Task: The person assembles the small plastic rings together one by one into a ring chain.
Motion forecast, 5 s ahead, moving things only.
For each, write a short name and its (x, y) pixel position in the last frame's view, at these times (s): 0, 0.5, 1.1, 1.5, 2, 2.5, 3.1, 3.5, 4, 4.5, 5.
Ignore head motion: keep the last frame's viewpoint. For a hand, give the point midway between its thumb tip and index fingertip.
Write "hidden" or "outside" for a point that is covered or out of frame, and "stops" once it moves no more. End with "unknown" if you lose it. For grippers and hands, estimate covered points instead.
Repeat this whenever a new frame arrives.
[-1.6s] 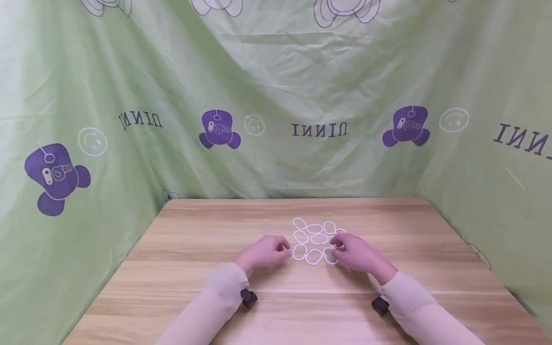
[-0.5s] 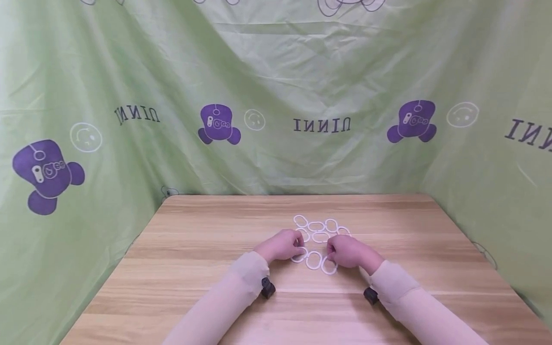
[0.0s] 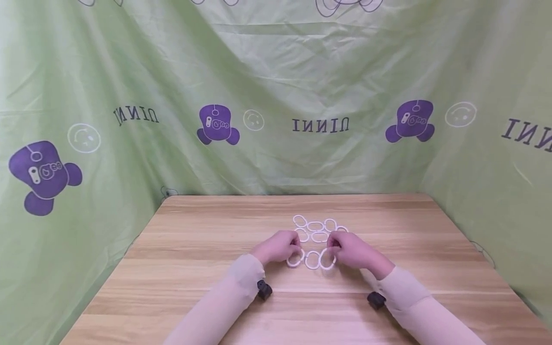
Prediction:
white plastic ring: (295, 258) (295, 244) (303, 241) (307, 240) (302, 232) (301, 235) (299, 243) (295, 240) (293, 237) (297, 239) (302, 243)
white plastic ring: (328, 259) (318, 238) (313, 232) (310, 231) (304, 231) (302, 232) (296, 227) (294, 224) (295, 223) (297, 227) (301, 231)
white plastic ring: (313, 260) (313, 260) (313, 260) (313, 260) (313, 260) (313, 260) (313, 260) (315, 260) (316, 259) (309, 235) (310, 229)
left hand: (301, 252) (296, 236) (297, 237) (299, 238) (295, 234) (295, 232) (290, 226) (287, 225) (288, 226) (291, 229) (295, 234)
right hand: (330, 251) (322, 233) (318, 230) (317, 230) (313, 231) (310, 235) (317, 251) (317, 255) (316, 252) (313, 228) (315, 223)

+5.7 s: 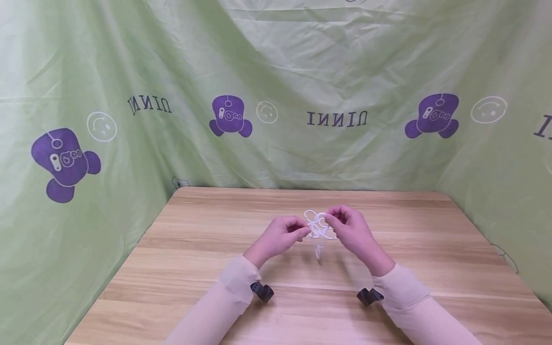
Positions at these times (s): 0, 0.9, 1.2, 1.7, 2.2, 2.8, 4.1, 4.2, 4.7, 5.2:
white plastic ring: (318, 252) (303, 246) (304, 246) (305, 246) (305, 247) (306, 248) (305, 249) (305, 250) (316, 257) (312, 257)
white plastic ring: (317, 236) (306, 234) (304, 233) (304, 233) (305, 235) (306, 236) (306, 238) (308, 239) hidden hidden
white plastic ring: (321, 223) (311, 224) (310, 222) (310, 221) (311, 223) (312, 224) (314, 229) (315, 229) (316, 235) (317, 235)
white plastic ring: hidden hidden hidden hidden (356, 231) (361, 241) (330, 236) (328, 237) (323, 241) (324, 241)
left hand: (311, 232) (304, 224) (302, 223) (301, 223) (301, 225) (302, 226) (306, 229) (308, 231) (311, 235) (312, 237)
right hand: (326, 218) (321, 226) (328, 225) (348, 224) (361, 227) (364, 238) (333, 228) (330, 229) (325, 232) (325, 231)

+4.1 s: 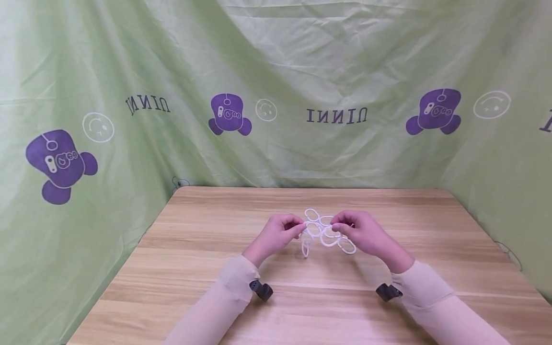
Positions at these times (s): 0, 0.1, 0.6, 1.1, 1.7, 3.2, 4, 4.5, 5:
white plastic ring: (305, 249) (305, 250) (317, 256) (313, 257) (315, 256) (321, 267) stops
white plastic ring: (306, 238) (308, 239) hidden hidden hidden (312, 252) stops
white plastic ring: (314, 228) (315, 229) (317, 234) (317, 235) (317, 236) (311, 240) stops
white plastic ring: (330, 236) (329, 237) (324, 240) (325, 241) (325, 239) (316, 231) (316, 232) stops
white plastic ring: (347, 245) (347, 245) (347, 245) (347, 245) (347, 245) (347, 245) (345, 245) (343, 257) (344, 257)
right hand: (334, 228) (331, 229) (326, 231) (326, 230) (326, 228) (338, 235) (343, 241) (342, 251) (342, 248)

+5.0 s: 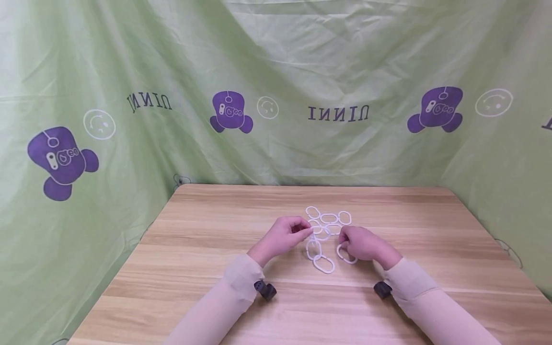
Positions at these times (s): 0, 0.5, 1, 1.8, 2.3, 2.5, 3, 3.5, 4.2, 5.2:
white plastic ring: (313, 250) (313, 249) (313, 250) (320, 258) (322, 260) (322, 260) (322, 258) (315, 254) stops
white plastic ring: (313, 240) (312, 239) (313, 240) (322, 246) (322, 250) (321, 249) (318, 247) (311, 245) stops
white plastic ring: (320, 233) (319, 231) (319, 231) (322, 234) (324, 237) (322, 237) (317, 235) (308, 232) stops
white plastic ring: (347, 254) (338, 240) (334, 234) (330, 229) (326, 226) (323, 225) (318, 223) stops
left hand: (313, 233) (312, 232) (313, 232) (316, 238) (320, 240) (319, 239) (312, 231) (306, 222) stops
right hand: (344, 246) (337, 232) (334, 226) (332, 221) (329, 220) (326, 219) (325, 220) (333, 215) (345, 210) (347, 218)

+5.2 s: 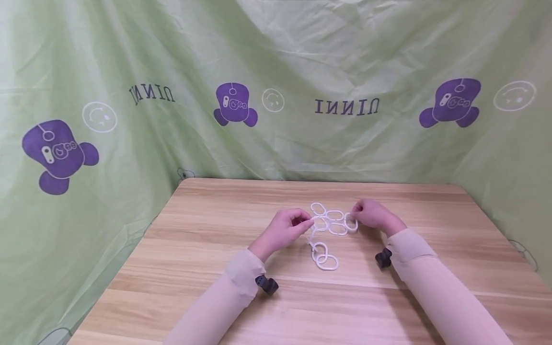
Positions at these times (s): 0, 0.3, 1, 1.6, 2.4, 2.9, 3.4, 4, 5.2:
white plastic ring: (321, 222) (322, 223) (322, 225) (324, 228) (327, 230) (330, 233) hidden hidden hidden
white plastic ring: (350, 222) (338, 222) (339, 237) (336, 235) (334, 225) (332, 223) (323, 220) (322, 224) (322, 225)
left hand: (314, 224) (314, 224) (316, 225) (319, 228) (321, 230) (323, 232) (317, 225) stops
right hand: (354, 217) (341, 215) (339, 226) (334, 225) (335, 217) (333, 214) (329, 215) (339, 223) (335, 226)

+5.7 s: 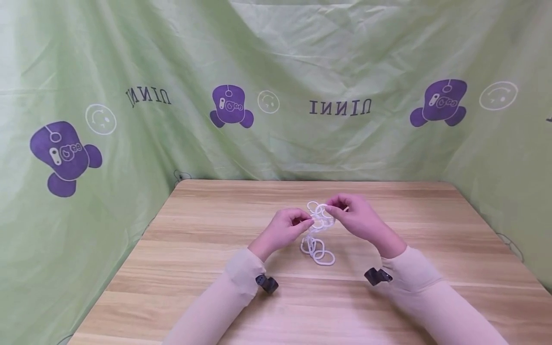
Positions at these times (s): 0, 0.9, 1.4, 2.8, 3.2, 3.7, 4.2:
white plastic ring: (324, 215) (322, 214) (319, 215) (310, 214) stops
white plastic ring: hidden hidden hidden (318, 223) (321, 227) (325, 233) (329, 237)
right hand: (327, 209) (325, 208) (325, 208) (319, 219) (322, 224) (325, 227) (332, 232)

